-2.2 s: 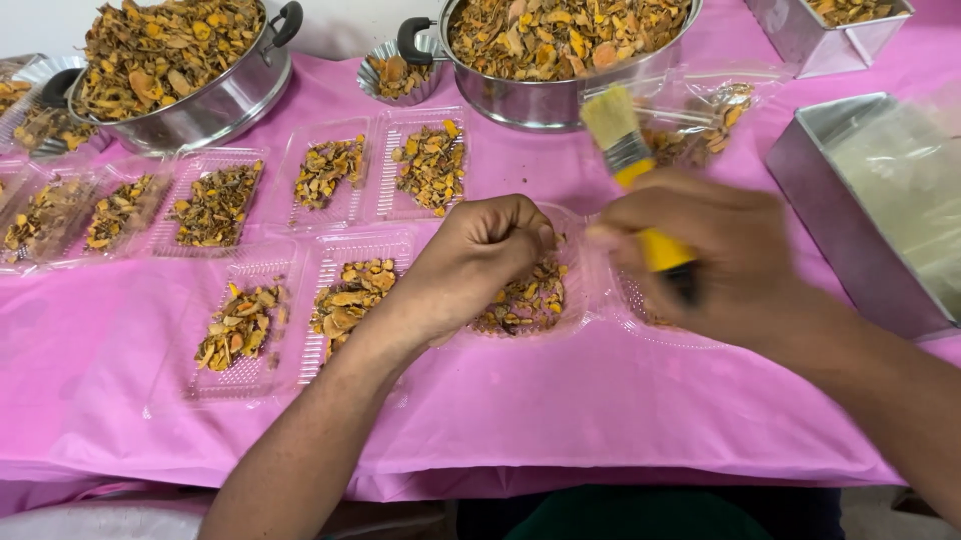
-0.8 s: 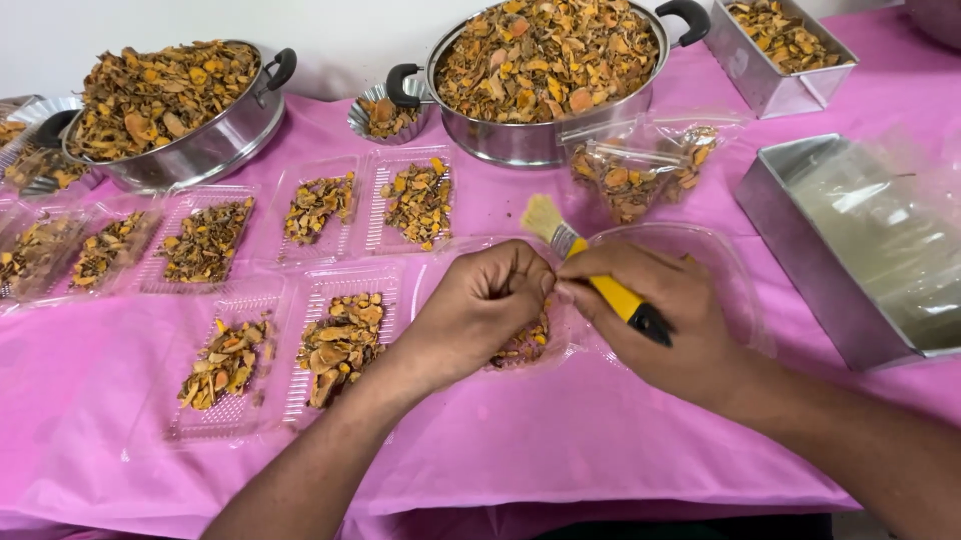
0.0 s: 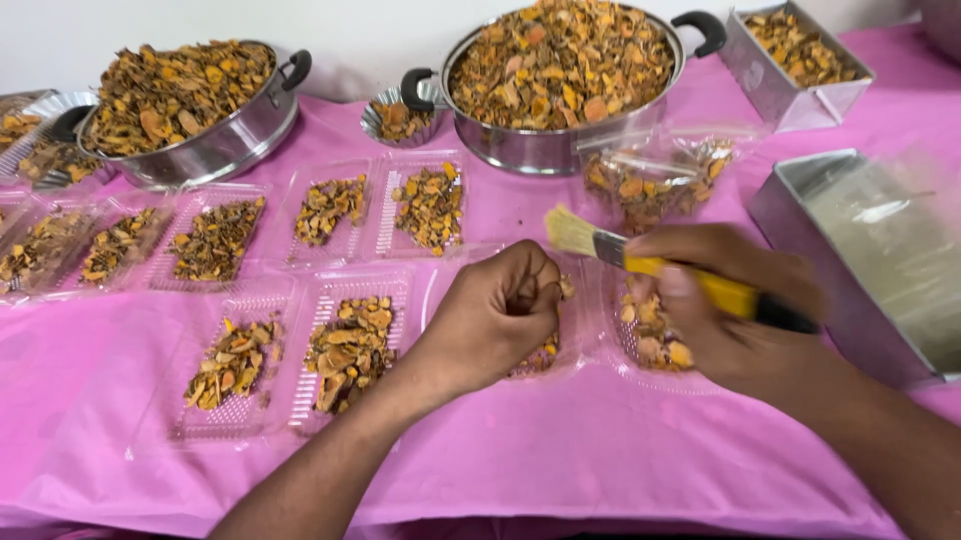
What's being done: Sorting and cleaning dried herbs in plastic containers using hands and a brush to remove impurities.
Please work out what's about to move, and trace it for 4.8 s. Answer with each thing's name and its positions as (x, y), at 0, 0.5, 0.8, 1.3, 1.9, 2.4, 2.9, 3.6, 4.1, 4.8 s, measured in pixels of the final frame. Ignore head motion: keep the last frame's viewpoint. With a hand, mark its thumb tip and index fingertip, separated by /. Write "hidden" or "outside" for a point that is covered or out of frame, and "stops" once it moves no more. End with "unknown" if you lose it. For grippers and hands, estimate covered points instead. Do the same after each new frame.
yellow-handled paintbrush: (676, 273) (667, 306) (628, 266) (632, 263) (722, 275) (716, 303) (666, 261) (730, 238) (610, 247) (610, 259)
round clear plastic clamshell container of herbs: (595, 310) (595, 310) (595, 310) (595, 310) (595, 310) (595, 310) (595, 310) (645, 307) (637, 294) (637, 294)
small tan dried herb piece: (565, 287) (531, 257) (552, 272) (577, 283) (563, 273) (546, 262) (610, 277) hidden hidden hidden
left hand: (543, 311)/(541, 308) (529, 285)/(524, 288) (538, 296)/(531, 298) (558, 292)/(558, 299) (550, 290)/(547, 298) (529, 284)/(527, 288) (582, 335)/(576, 300) (595, 385)/(617, 377) (498, 274)/(500, 282) (538, 265)/(539, 273)
right hand: (660, 269)/(635, 250) (665, 311)/(624, 283) (602, 301)/(591, 271) (600, 285)/(588, 275) (695, 266)/(678, 227) (676, 297)/(649, 291) (615, 302)/(611, 276) (709, 268)/(678, 249) (609, 303)/(560, 298) (580, 314)/(570, 304)

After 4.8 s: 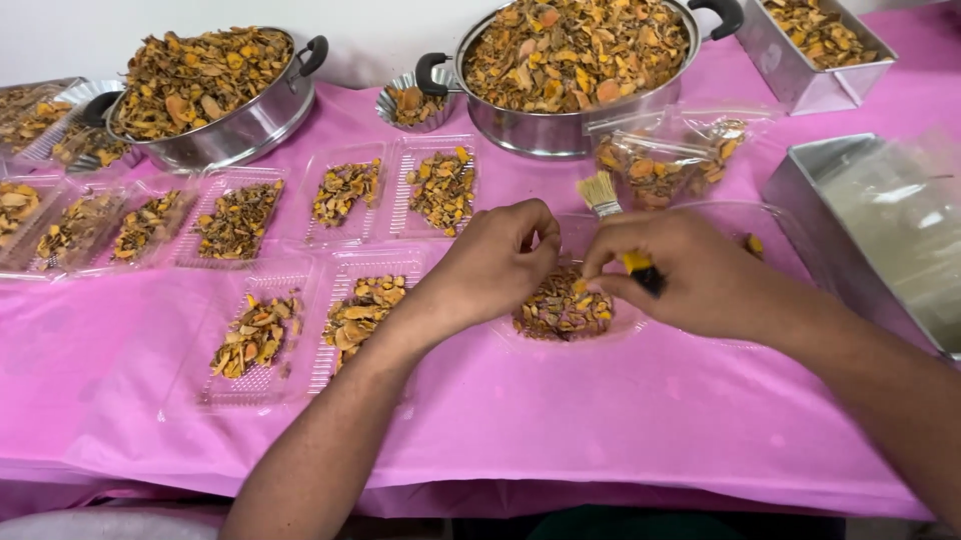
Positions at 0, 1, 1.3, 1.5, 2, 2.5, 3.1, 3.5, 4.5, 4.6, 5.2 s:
yellow-handled paintbrush: (625, 237) (687, 243) (677, 249) (682, 227) (654, 203) (685, 211) (688, 198) (663, 191) (636, 225) (631, 229) (610, 246)
small orange dried herb slice: (581, 285) (557, 209) (550, 207) (554, 208) (594, 223) (572, 222) (569, 216) (614, 220) hidden hidden hidden
left hand: (552, 243)/(553, 252) (549, 224)/(536, 235) (540, 222)/(532, 234) (544, 228)/(530, 237) (580, 239)/(588, 243) (562, 230)/(569, 238) (557, 229)/(568, 233) (585, 239)/(585, 252) (575, 308)/(566, 325) (586, 288)/(570, 312) (523, 289)/(546, 288)
right hand: (594, 292)/(584, 281) (711, 264)/(644, 221) (681, 250)/(632, 232) (664, 208)/(630, 227) (607, 223)/(602, 215) (660, 209)/(631, 186) (649, 200)/(626, 184) (626, 216)/(621, 214) (616, 245)/(618, 258) (610, 248)/(606, 259) (598, 271)/(574, 264)

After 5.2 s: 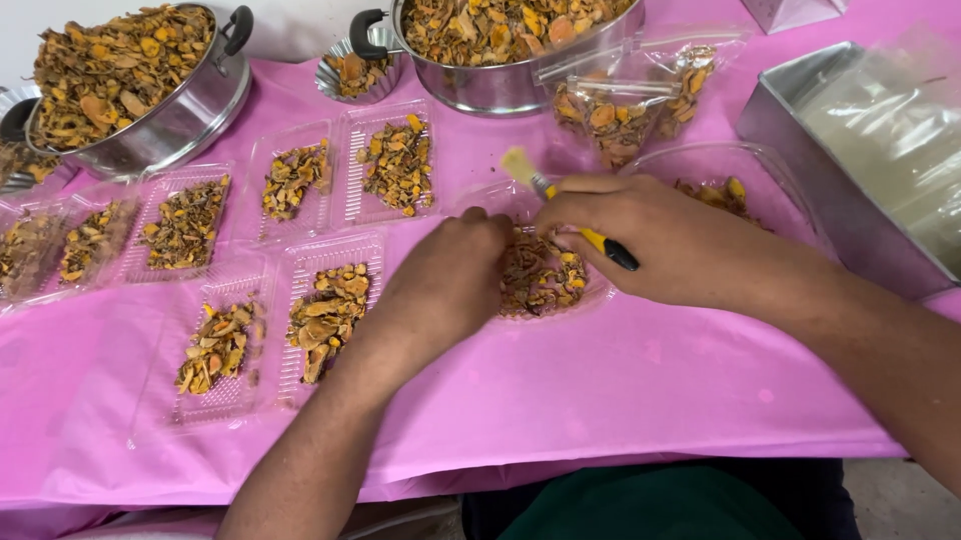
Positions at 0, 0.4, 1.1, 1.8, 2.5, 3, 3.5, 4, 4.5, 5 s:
yellow-handled paintbrush: (571, 212) (564, 196) (554, 214) (552, 202) (550, 198) (552, 186) (567, 162) (635, 132) (639, 211) (636, 203)
thin dried herb sliver: hidden hidden hidden hidden hidden hidden (520, 203) (518, 167) (496, 144) (495, 143)
left hand: (486, 267)/(513, 262) (555, 272)/(552, 283) (497, 279)/(511, 294) (512, 282)/(516, 287) (522, 281)/(525, 281) (511, 280)/(507, 283) (516, 195)/(534, 215) (520, 187)/(531, 197) (498, 158)/(506, 180) (497, 163)/(503, 185)
right hand: (560, 241)/(534, 235) (540, 216)/(529, 214) (534, 246)/(507, 189) (599, 257)/(524, 238) (590, 277)/(554, 261) (571, 255)/(553, 245) (557, 216)/(554, 223) (612, 150)/(577, 122) (637, 230)/(588, 190) (631, 223)/(590, 198)

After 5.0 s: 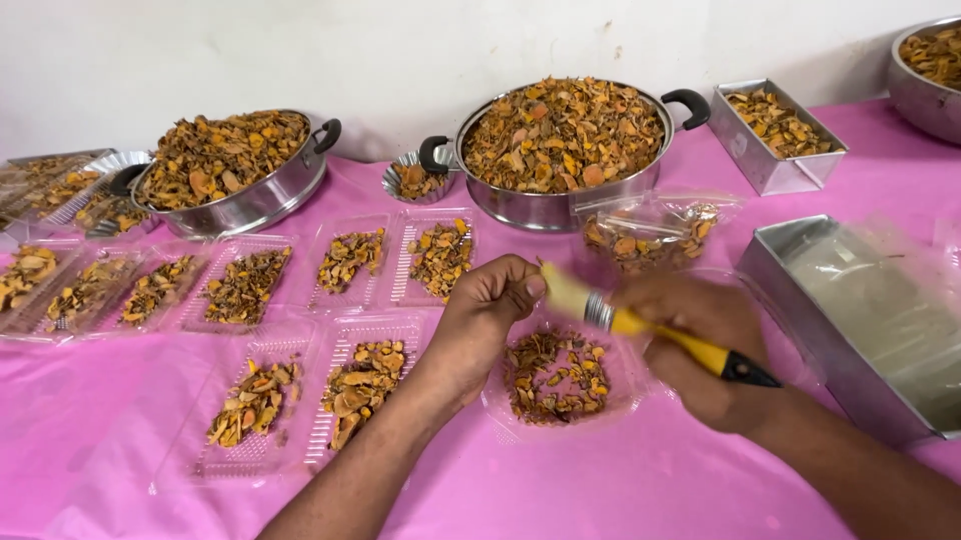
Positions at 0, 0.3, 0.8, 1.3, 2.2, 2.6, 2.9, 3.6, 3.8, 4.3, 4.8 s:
yellow-handled paintbrush: (655, 330) (646, 345) (621, 285) (615, 303) (693, 323) (633, 298) (690, 287) (576, 335) (592, 330) (595, 339) (600, 332)
thin dried herb sliver: (541, 266) (543, 271) (572, 293) (574, 295) (560, 289) (588, 304) hidden hidden hidden hidden hidden
left hand: (540, 281)/(544, 299) (544, 282)/(537, 304) (572, 305)/(575, 324) (567, 301)/(575, 299) (556, 307)/(550, 313) (586, 307)/(571, 331) (510, 353)/(526, 348) (499, 389)/(505, 386) (500, 391)/(506, 394) (508, 385)/(522, 390) (538, 343)/(543, 354)
right hand: (650, 346)/(617, 321) (628, 345)/(601, 331) (584, 299)/(573, 287) (600, 307)/(582, 306) (660, 337)/(636, 331) (592, 304)/(595, 313) (652, 296)/(653, 298) (565, 352)/(549, 352) (578, 344)/(565, 343) (586, 352)/(567, 356) (579, 348)/(564, 346)

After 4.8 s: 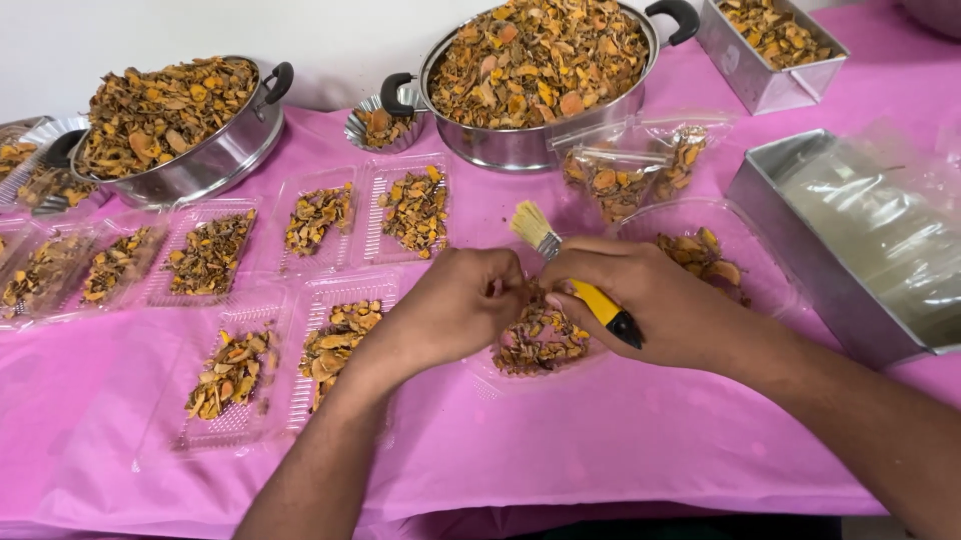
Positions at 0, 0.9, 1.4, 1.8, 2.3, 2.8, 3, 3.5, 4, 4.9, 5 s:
yellow-handled paintbrush: (578, 278) (593, 266) (605, 294) (623, 302) (591, 269) (659, 279) (660, 294) (622, 270) (723, 192) (612, 293) (611, 297)
small round orange dried herb slice: hidden (554, 278) (504, 234) (505, 233) (533, 262) (523, 232) (520, 230) (566, 261) hidden hidden hidden
left hand: (516, 294)/(522, 305) (541, 293)/(555, 300) (501, 258)/(484, 264) (499, 250)/(486, 265) (533, 264)/(542, 284) (522, 238)/(504, 270) (516, 239)/(517, 261) (557, 265)/(554, 286) (504, 310)/(497, 315) (493, 331)/(508, 332) (497, 343)/(515, 343)
right hand: (557, 297)/(540, 296) (562, 283)/(562, 285) (601, 301)/(567, 266) (596, 294)/(571, 290) (548, 274)/(543, 252) (624, 270)/(610, 210) (614, 293)/(584, 270) (573, 274)/(569, 263) (665, 179)/(739, 215) (571, 296)/(587, 307) (570, 299)/(589, 311)

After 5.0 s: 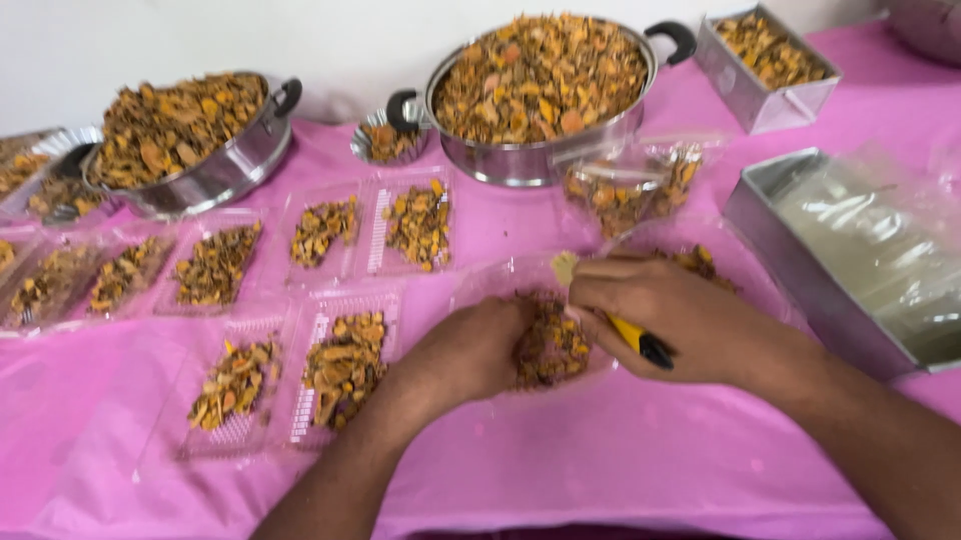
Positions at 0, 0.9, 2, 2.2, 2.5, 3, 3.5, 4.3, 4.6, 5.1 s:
yellow-handled paintbrush: (613, 314) (617, 286) (620, 313) (637, 303) (599, 298) (617, 285) (622, 296) (632, 306) (626, 290) (693, 236)
oblong orange dried herb slice: hidden (563, 292) (516, 259) (519, 256) (544, 276) (559, 270) (553, 276) (512, 248) (527, 253) hidden
left hand: (500, 357)/(517, 357) (551, 291)/(549, 313) (514, 278)/(507, 283) (518, 270)/(511, 280) (543, 292)/(528, 305) (551, 286)/(548, 303) (544, 292)/(552, 302) (511, 265)/(514, 278) (517, 283)/(519, 285) (524, 301)/(525, 312)
right hand: (572, 315)/(591, 327) (570, 286)/(580, 304) (589, 308)/(581, 273) (606, 285)/(585, 271) (555, 290)/(549, 282) (564, 274)/(562, 282) (561, 277)/(556, 279) (580, 304)/(564, 282) (589, 289)/(567, 297) (639, 219)/(637, 228)

